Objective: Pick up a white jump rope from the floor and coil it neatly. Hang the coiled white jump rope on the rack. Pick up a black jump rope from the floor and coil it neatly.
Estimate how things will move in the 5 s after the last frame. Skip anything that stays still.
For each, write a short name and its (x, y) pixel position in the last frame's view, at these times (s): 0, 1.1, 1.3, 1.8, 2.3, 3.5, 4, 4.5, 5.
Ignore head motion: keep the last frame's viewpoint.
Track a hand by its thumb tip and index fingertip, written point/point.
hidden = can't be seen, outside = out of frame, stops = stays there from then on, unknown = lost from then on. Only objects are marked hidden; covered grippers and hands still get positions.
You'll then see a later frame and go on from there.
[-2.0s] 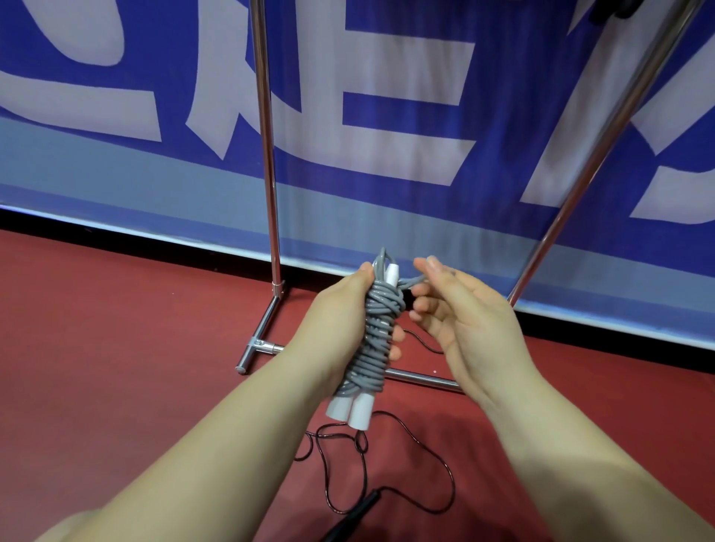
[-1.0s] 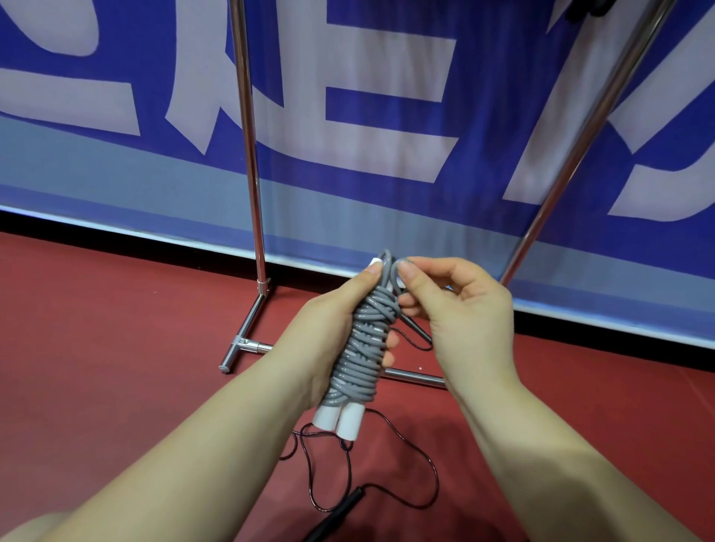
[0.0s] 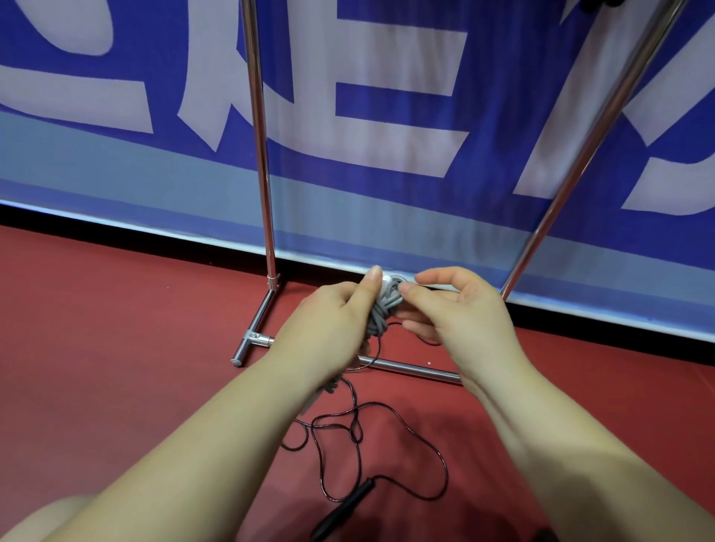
coiled gray jump rope with white handles: (369, 324) (390, 354) (393, 361) (437, 361) (475, 238) outside outside outside outside
left hand: (382, 261)/(381, 320) (427, 286)/(422, 342) (426, 277)/(443, 328) (456, 322)/(449, 311) (557, 89)/(567, 93) outside outside outside (388, 151)/(389, 80)
right hand: (395, 282)/(411, 278) (450, 266)/(444, 280) (457, 250)/(451, 265) (458, 257)/(468, 269) (603, 15)/outside outside outside outside (429, 187)/(431, 109)

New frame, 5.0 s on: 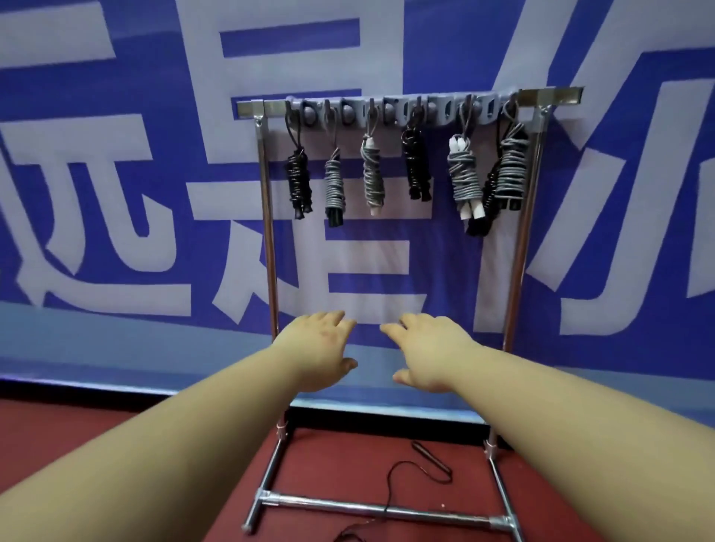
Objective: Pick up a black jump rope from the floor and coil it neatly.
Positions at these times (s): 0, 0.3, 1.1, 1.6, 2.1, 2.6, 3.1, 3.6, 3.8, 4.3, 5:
black jump rope: (387, 508) (387, 508) (387, 508) outside outside (392, 534) outside outside outside outside outside
left hand: (360, 355)/(356, 310) (347, 446)/(343, 405) outside outside outside (391, 486)/(385, 447) (431, 507)/(431, 514) (394, 467)/(382, 486) (372, 442)/(357, 468) (414, 496)/(415, 507) (347, 442)/(356, 447)
right hand: (388, 371)/(383, 322) (383, 442)/(383, 393) outside/(378, 524) outside/(334, 522) outside (388, 463)/(391, 462) (451, 437)/(450, 445) (410, 468)/(407, 456) (395, 517)/(392, 502) (415, 434)/(409, 438) (359, 525)/(361, 515)

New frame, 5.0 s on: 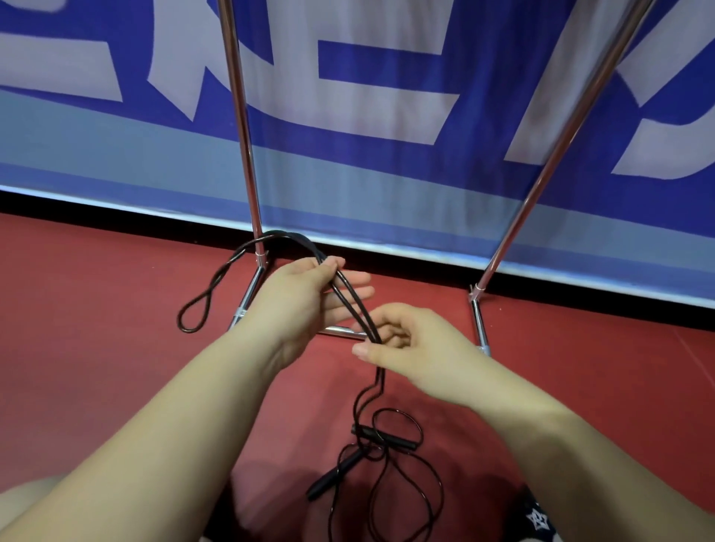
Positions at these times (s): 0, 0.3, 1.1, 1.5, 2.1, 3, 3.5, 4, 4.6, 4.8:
black jump rope: (375, 386) (388, 390) (391, 386) (395, 381) (383, 389) (406, 380) (381, 387) (373, 395) (375, 387) (365, 378)
left hand: (336, 256)/(349, 262) (292, 236)/(305, 237) (405, 329)/(426, 329) (396, 300)/(409, 307) (307, 238)/(313, 244) (410, 305)/(427, 308) (345, 247)/(355, 247) (354, 256)/(380, 283) (379, 291)/(391, 301) (352, 268)/(365, 271)
right hand: (347, 347)/(350, 337) (370, 362)/(370, 365) (455, 244)/(453, 250) (440, 241)/(423, 253) (374, 334)/(372, 340) (453, 253)/(447, 248) (372, 338)/(375, 342) (394, 286)/(392, 293) (402, 284)/(391, 305) (362, 366)/(371, 366)

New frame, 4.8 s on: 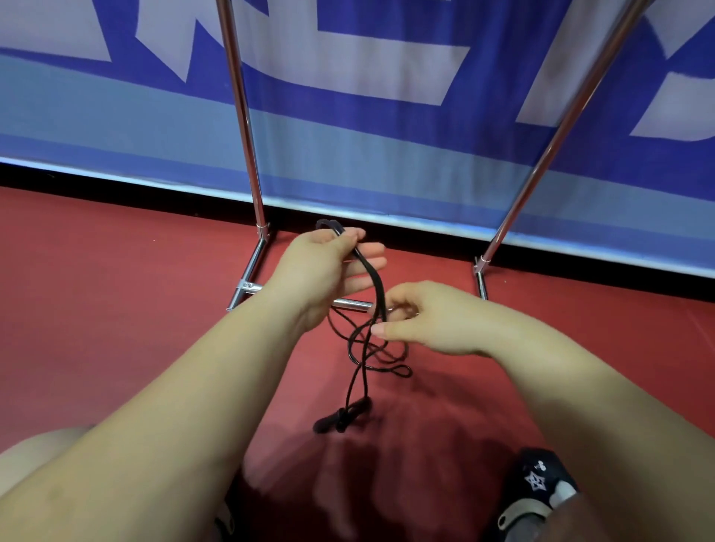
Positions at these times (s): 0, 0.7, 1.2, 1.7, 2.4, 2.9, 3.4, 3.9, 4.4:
black jump rope: (366, 341) (388, 323) (384, 337) (381, 330) (410, 316) (401, 285) (422, 262) (415, 251) (408, 284)
left hand: (354, 230)/(367, 233) (406, 266)/(413, 290) (375, 235)/(390, 242) (368, 212)/(397, 243) (388, 241)/(403, 247) (358, 196)/(389, 223) (428, 272)/(443, 281) (420, 272)/(430, 279) (392, 320)/(398, 323)
right hand: (363, 329)/(373, 330) (449, 204)/(444, 213) (382, 316)/(386, 305) (391, 255)/(393, 262) (402, 229)/(396, 248) (377, 259)/(368, 260) (413, 211)/(397, 218) (419, 194)/(395, 240) (429, 205)/(440, 239)

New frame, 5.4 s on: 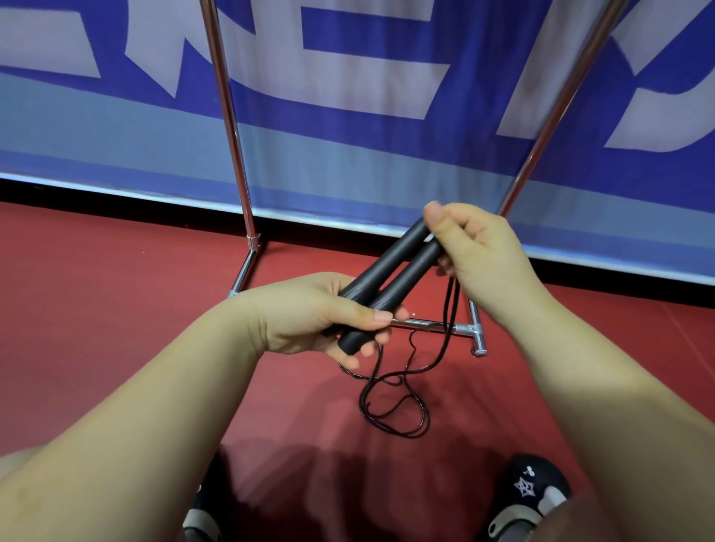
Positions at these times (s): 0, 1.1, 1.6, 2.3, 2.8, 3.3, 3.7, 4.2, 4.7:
black jump rope: (391, 285) (321, 228) (354, 297) (407, 349) (390, 273) (400, 250) (397, 243) (380, 241) (375, 237)
left hand: (392, 327)/(407, 321) (341, 229)/(350, 236) (348, 331)/(345, 329) (385, 401)/(381, 387) (382, 313)/(415, 306) (380, 251)/(361, 245) (350, 227)/(364, 227) (355, 199)/(336, 177) (353, 195)/(328, 181)
right hand: (428, 197)/(423, 237) (353, 284)/(364, 326) (391, 267)/(399, 271) (397, 299)/(395, 296) (395, 206)/(388, 229) (442, 192)/(427, 214) (433, 190)/(405, 207) (422, 194)/(388, 212) (407, 193)/(379, 212)

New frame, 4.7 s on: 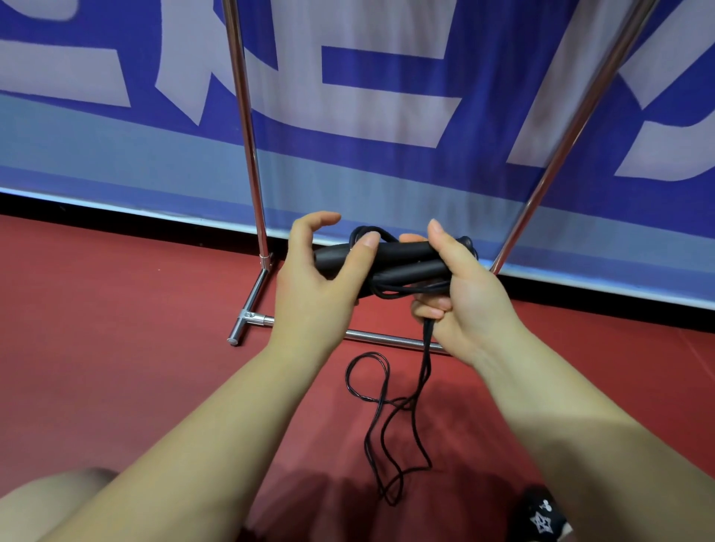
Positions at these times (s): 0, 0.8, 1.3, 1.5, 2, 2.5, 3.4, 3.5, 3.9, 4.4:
black jump rope: (397, 268) (389, 253) (384, 303) (410, 336) (442, 283) (398, 259) (399, 325) (404, 334) (417, 263) (368, 254)
left hand: (378, 230)/(352, 215) (331, 218)/(353, 223) (363, 257)/(368, 275) (383, 280)/(396, 274) (393, 235)/(420, 235) (350, 218)/(360, 244) (387, 277)/(384, 288) (392, 281)/(389, 294) (370, 228)/(370, 246) (322, 221)/(326, 244)
right hand: (426, 226)/(400, 244) (342, 292)/(361, 315) (385, 292)/(382, 287) (387, 305)/(394, 312) (416, 247)/(403, 278) (376, 281)/(372, 304) (390, 318)/(388, 310) (397, 322)/(401, 330) (399, 255)/(399, 277) (364, 284)/(347, 309)

